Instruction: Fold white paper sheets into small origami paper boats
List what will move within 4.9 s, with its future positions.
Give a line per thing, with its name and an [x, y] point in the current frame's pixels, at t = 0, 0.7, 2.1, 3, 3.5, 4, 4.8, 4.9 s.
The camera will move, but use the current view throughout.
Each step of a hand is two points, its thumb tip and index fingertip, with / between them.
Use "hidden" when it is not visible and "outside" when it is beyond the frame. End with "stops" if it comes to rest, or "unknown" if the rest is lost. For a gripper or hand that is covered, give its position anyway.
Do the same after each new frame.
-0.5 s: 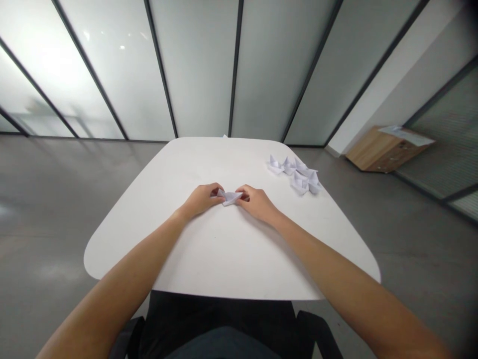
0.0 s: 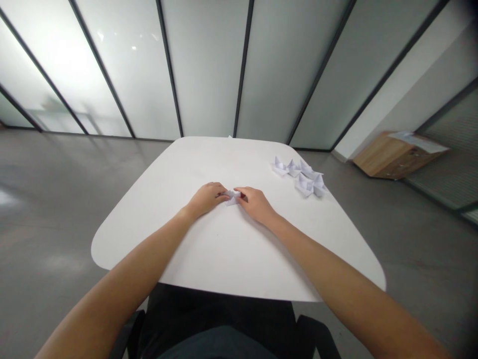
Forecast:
white paper boat: [232, 197] [229, 197] [233, 188] [234, 186] [226, 186] [228, 186] stops
left hand: [229, 197]/[228, 197] [225, 194]/[226, 196] [230, 189]/[226, 181] [231, 189]/[234, 177] [225, 190]/[229, 177] [225, 192]/[231, 181] [226, 186]/[231, 179] [226, 186]/[231, 180]
right hand: [238, 198]/[233, 191] [233, 195]/[231, 197] [237, 187]/[245, 181] [236, 186]/[240, 182] [228, 187]/[232, 180] [227, 191]/[228, 180] [236, 190]/[233, 177] [237, 189]/[234, 177]

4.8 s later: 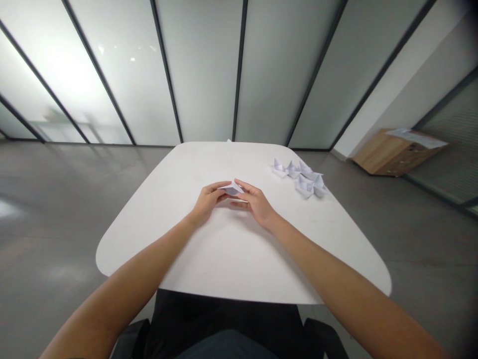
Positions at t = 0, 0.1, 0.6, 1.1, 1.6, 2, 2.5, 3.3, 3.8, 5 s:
left hand: [227, 190]/[231, 183] [227, 190]/[232, 184] [233, 194]/[231, 185] [231, 189]/[234, 187] [233, 199]/[231, 191] [233, 192]/[230, 195] [230, 196]/[233, 185] [227, 185]/[227, 190] [208, 173]/[208, 177] [228, 191]/[227, 186]
right hand: [237, 194]/[234, 181] [238, 193]/[234, 181] [237, 196]/[235, 182] [239, 190]/[237, 189] [243, 187]/[239, 187] [244, 185]/[243, 185] [244, 186]/[243, 183] [241, 188]/[244, 189] [247, 186]/[247, 183] [243, 191]/[245, 180]

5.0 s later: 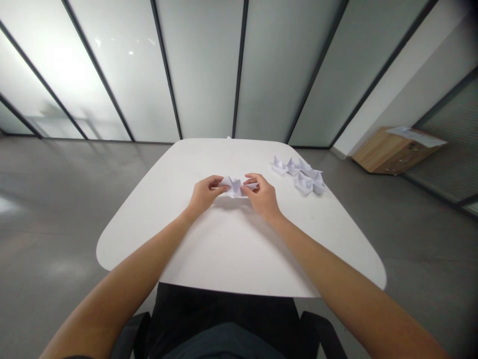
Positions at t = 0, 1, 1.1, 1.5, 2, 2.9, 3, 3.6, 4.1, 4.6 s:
left hand: [228, 188]/[227, 182] [227, 190]/[226, 193] [226, 189]/[226, 193] [231, 194]/[229, 188] [234, 192]/[233, 178] [229, 189]/[232, 180] [228, 186]/[232, 181] [226, 198]/[230, 177] [225, 190]/[227, 181] [227, 193]/[229, 184]
right hand: [243, 187]/[245, 177] [237, 194]/[237, 181] [237, 194]/[236, 182] [238, 190]/[240, 184] [241, 183]/[246, 182] [239, 194]/[235, 185] [239, 192]/[236, 184] [245, 184]/[238, 175] [244, 189]/[245, 180] [240, 194]/[239, 193]

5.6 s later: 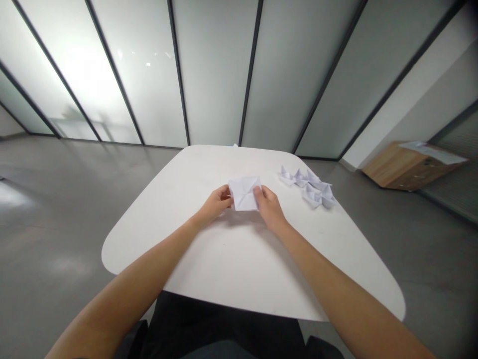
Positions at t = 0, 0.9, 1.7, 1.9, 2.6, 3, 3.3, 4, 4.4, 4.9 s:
white paper boat: [245, 193] [235, 192] [251, 193] [252, 192] [244, 201] [242, 203] [241, 208] [242, 192] stops
left hand: [240, 200]/[242, 189] [229, 194]/[234, 185] [229, 201]/[242, 191] [234, 204]/[244, 193] [242, 199]/[235, 201] [238, 194]/[241, 200] [243, 204]/[242, 204] [229, 184]/[226, 189] stops
right hand: [254, 187]/[252, 195] [235, 208]/[242, 181] [261, 187]/[259, 182] [259, 189]/[253, 182] [240, 205]/[242, 195] [248, 201]/[248, 197] [241, 207]/[242, 201] [256, 190]/[259, 192] [255, 188]/[257, 191] [257, 186]/[260, 187]

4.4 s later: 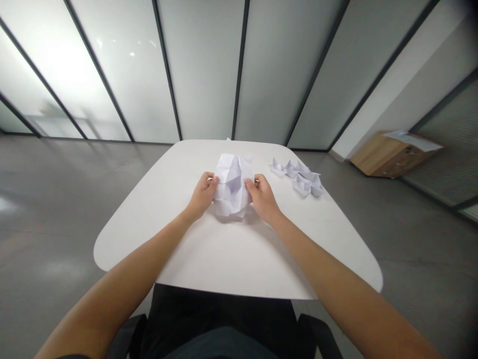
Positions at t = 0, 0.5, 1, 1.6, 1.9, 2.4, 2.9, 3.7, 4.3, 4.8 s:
white paper boat: [232, 184] [234, 185] [233, 186] [231, 175] [213, 175] [204, 180] [173, 175] stops
white paper boat: [302, 186] [302, 186] [302, 186] [302, 186] [302, 186] [298, 185] [295, 184] [232, 196] [232, 200] [231, 202]
left hand: [220, 177]/[217, 181] [220, 177]/[217, 180] [216, 177]/[213, 178] [196, 168]/[192, 170] [182, 173]/[177, 169] [195, 186]/[200, 184] [176, 183]/[180, 177] [224, 194]/[227, 183] [228, 202]/[226, 199] [226, 199]/[227, 201]
right hand: [246, 180]/[248, 183] [248, 178]/[251, 179] [251, 177]/[255, 177] [268, 171]/[271, 174] [273, 174]/[274, 177] [288, 175]/[287, 175] [299, 189]/[293, 182] [237, 198]/[237, 185] [234, 201]/[231, 192] [233, 202]/[228, 197]

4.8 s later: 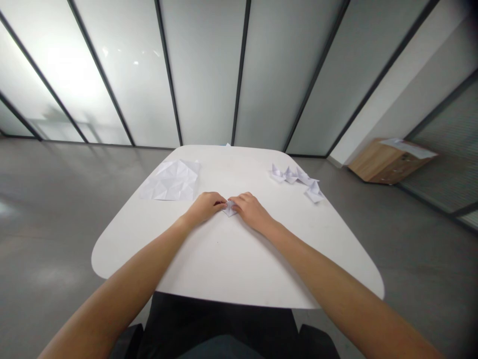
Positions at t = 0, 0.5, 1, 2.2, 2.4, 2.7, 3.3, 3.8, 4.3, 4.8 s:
white paper boat: [231, 207] [236, 195] [230, 192] [239, 192] [243, 191] [238, 192] [238, 201] [234, 191] [236, 196] [228, 193]
left hand: [226, 205]/[227, 207] [230, 192]/[229, 190] [225, 193]/[227, 186] [232, 199]/[236, 184] [235, 196]/[238, 186] [232, 197]/[232, 184] [233, 202]/[234, 195] [228, 193]/[228, 187] [230, 194]/[231, 184] [223, 195]/[227, 184]
right hand: [233, 207]/[228, 202] [237, 193]/[236, 184] [233, 196]/[230, 185] [241, 195]/[238, 182] [242, 193]/[240, 182] [239, 198]/[241, 183] [243, 194]/[240, 179] [234, 197]/[235, 195] [241, 192]/[240, 187] [237, 193]/[236, 189]

